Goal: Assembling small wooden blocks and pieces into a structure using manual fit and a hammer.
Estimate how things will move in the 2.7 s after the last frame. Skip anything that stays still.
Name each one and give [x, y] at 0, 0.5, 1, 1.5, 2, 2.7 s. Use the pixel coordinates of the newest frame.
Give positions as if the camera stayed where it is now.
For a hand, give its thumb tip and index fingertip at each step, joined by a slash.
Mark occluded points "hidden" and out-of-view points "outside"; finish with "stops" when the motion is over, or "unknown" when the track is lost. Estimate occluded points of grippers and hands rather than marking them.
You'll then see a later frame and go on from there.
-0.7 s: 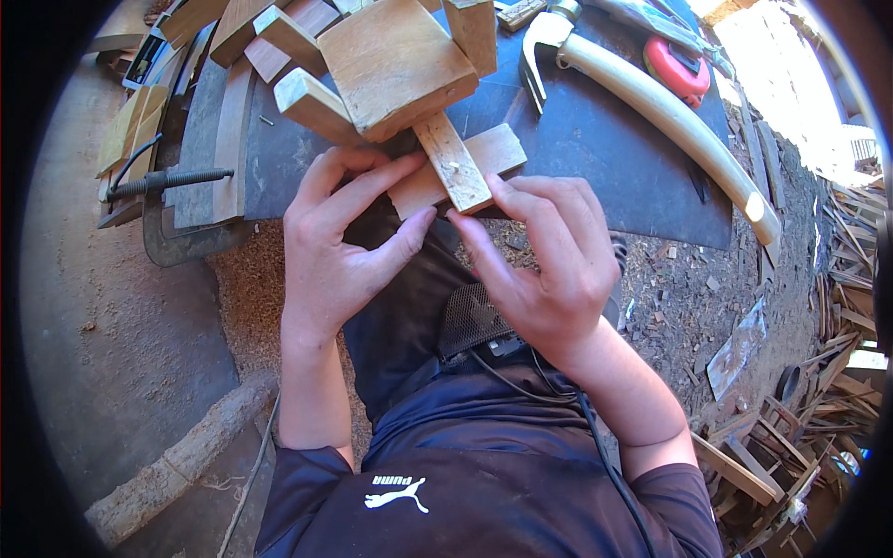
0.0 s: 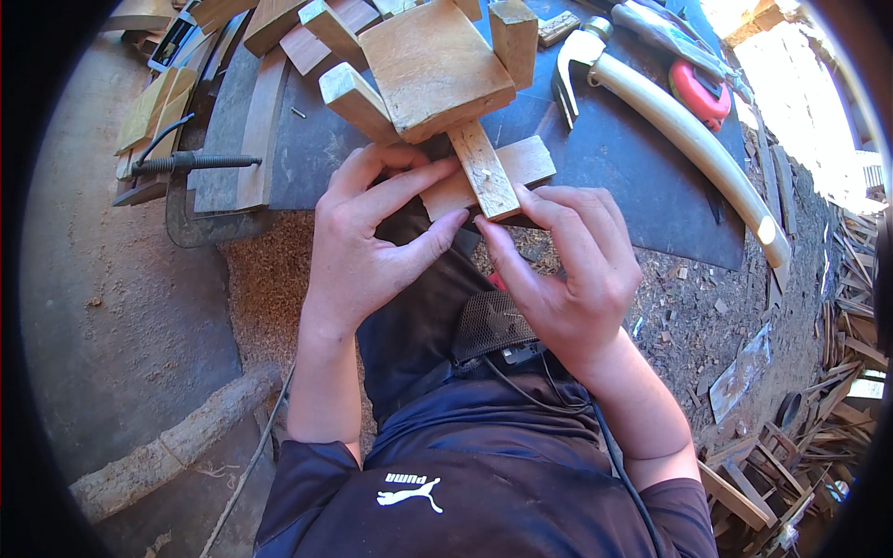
claw hammer with wooden handle: [670, 120] [670, 120] [670, 120] [670, 120] [760, 144] [671, 110]
right hand: [499, 230]/[524, 193] [499, 229]/[526, 195] [510, 230]/[530, 198] [629, 113]/[635, 71] [740, 155]/[729, 97] [676, 152]/[663, 107]

